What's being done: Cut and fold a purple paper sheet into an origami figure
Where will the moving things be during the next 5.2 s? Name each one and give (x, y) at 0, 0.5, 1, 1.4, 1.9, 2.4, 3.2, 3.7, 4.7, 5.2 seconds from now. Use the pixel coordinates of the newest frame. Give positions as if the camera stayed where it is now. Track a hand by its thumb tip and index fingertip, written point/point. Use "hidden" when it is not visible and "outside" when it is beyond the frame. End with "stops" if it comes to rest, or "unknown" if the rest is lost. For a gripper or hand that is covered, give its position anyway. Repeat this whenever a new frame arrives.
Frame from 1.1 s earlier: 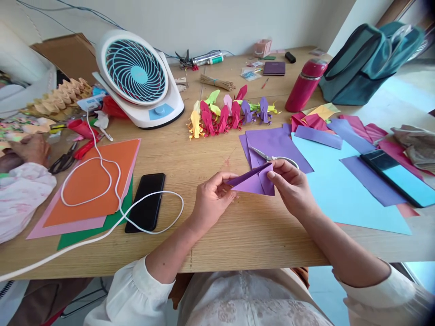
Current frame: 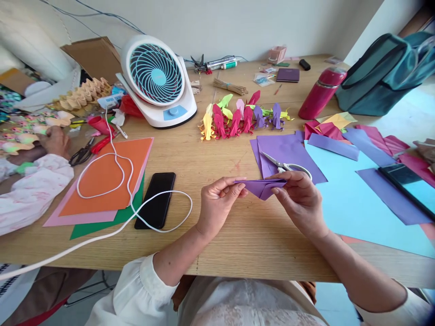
folded purple paper triangle: (261, 187) (262, 188) (261, 188) (264, 191) (265, 194) (264, 194) (268, 192) (265, 198) stops
left hand: (247, 185)/(247, 180) (246, 185)/(248, 181) (246, 186)/(248, 181) (251, 189)/(253, 186) (254, 194)/(259, 192) (252, 192)/(255, 191) (248, 191)/(256, 189) (253, 198)/(254, 200) (254, 199)/(256, 202) (252, 196)/(250, 203)
right hand: (273, 190)/(278, 179) (273, 190)/(277, 179) (273, 190)/(277, 177) (270, 189)/(270, 183) (271, 192)/(274, 193) (271, 192)/(274, 192) (273, 192)/(277, 195) (264, 198)/(267, 201) (265, 197)/(269, 201) (267, 197)/(267, 193)

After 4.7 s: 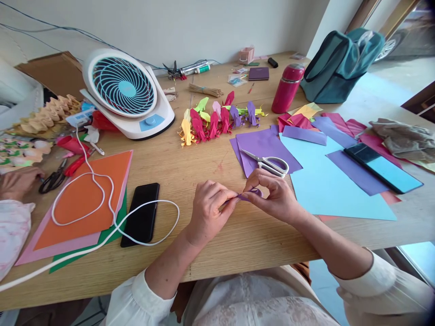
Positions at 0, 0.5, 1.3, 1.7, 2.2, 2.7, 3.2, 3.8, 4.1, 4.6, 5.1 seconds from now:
folded purple paper triangle: (245, 195) (242, 195) (244, 195) (244, 196) (245, 195) (244, 196) (243, 197) (243, 197) (222, 180) (228, 173) (226, 172)
left hand: (235, 197)/(237, 199) (232, 194)/(232, 201) (238, 200)/(239, 200) (237, 199)/(239, 199) (237, 200)/(239, 200) (237, 198)/(236, 202) (236, 197)/(235, 203) (234, 194)/(233, 200) (215, 176)/(208, 183) (222, 180)/(213, 185) (221, 180)/(214, 185)
right hand: (243, 193)/(248, 196) (245, 193)/(245, 189) (244, 197)/(245, 195) (246, 196)/(247, 196) (247, 196)/(248, 197) (245, 196)/(246, 198) (247, 194)/(247, 195) (248, 195)/(245, 188) (250, 181)/(240, 173) (232, 197)/(238, 208) (235, 193)/(238, 201)

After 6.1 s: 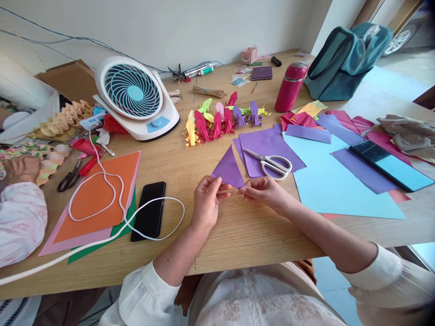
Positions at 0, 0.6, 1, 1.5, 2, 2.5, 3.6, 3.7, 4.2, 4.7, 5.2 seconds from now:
folded purple paper triangle: (228, 170) (230, 170) (238, 174) (242, 177) (242, 180) (240, 183) (235, 181) (235, 181) (237, 183) stops
left hand: (224, 178)/(218, 184) (228, 181)/(221, 183) (238, 186)/(231, 188) (241, 189)/(236, 190) (240, 190)/(238, 192) (238, 190)/(233, 200) (235, 187)/(229, 197) (236, 187)/(229, 197) (238, 190)/(230, 200) (236, 189)/(231, 196) (236, 188)/(228, 196)
right hand: (238, 191)/(243, 198) (242, 188)/(247, 197) (241, 189)/(244, 197) (239, 191)/(243, 192) (242, 191)/(252, 195) (241, 195)/(245, 196) (241, 192)/(253, 196) (241, 192)/(252, 196) (240, 191)/(249, 194) (241, 192)/(251, 196) (239, 192)/(248, 196)

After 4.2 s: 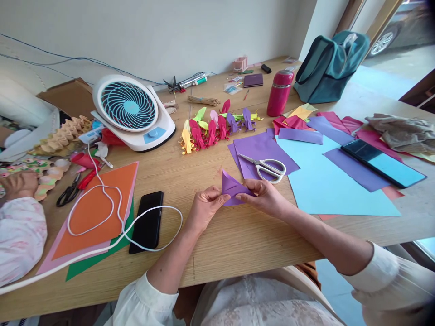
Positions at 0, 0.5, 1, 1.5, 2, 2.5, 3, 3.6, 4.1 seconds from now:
folded purple paper triangle: (232, 189) (230, 191) (230, 191) (232, 195) (232, 197) (232, 198) (232, 199) stops

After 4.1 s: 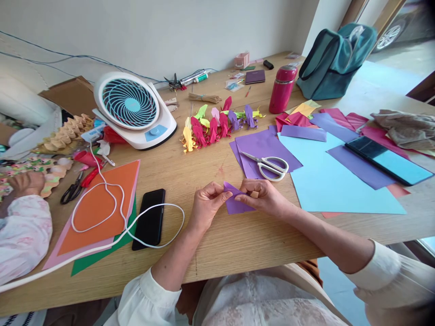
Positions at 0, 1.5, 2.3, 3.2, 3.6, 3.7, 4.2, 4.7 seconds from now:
folded purple paper triangle: (234, 199) (233, 205) (233, 204) (237, 190) (245, 197) (247, 200) (249, 210) (241, 200)
left hand: (234, 192)/(228, 199) (230, 191)/(219, 197) (228, 190)/(217, 195) (234, 195)/(229, 201) (234, 204)/(229, 210) (236, 205)/(230, 211) (240, 209)/(230, 213) (237, 200)/(225, 205)
right hand: (234, 197)/(244, 202) (232, 203)/(244, 207) (233, 203)/(245, 207) (236, 192)/(246, 195) (232, 204)/(242, 201) (232, 205)/(244, 203) (239, 192)/(248, 196) (245, 179)/(247, 189)

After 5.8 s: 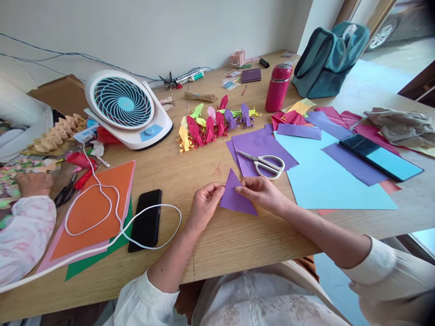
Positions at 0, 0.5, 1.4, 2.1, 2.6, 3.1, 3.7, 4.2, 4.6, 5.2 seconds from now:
folded purple paper triangle: (235, 196) (237, 199) (230, 182) (221, 176) (231, 179) (210, 171) (235, 191) (232, 192) (229, 200) (218, 195)
left hand: (227, 188)/(227, 197) (230, 191)/(225, 202) (220, 183)/(220, 194) (221, 184)/(217, 190) (231, 191)/(226, 200) (212, 179)/(208, 186) (223, 187)/(221, 197) (219, 185)/(216, 198) (220, 187)/(215, 201) (208, 180)/(205, 192)
right hand: (235, 192)/(245, 197) (233, 196)/(244, 199) (232, 197)/(244, 202) (234, 197)/(246, 201) (231, 202)/(240, 203) (233, 194)/(242, 199) (237, 191)/(237, 193) (238, 186)/(248, 192) (240, 182)/(245, 185) (246, 176)/(250, 185)

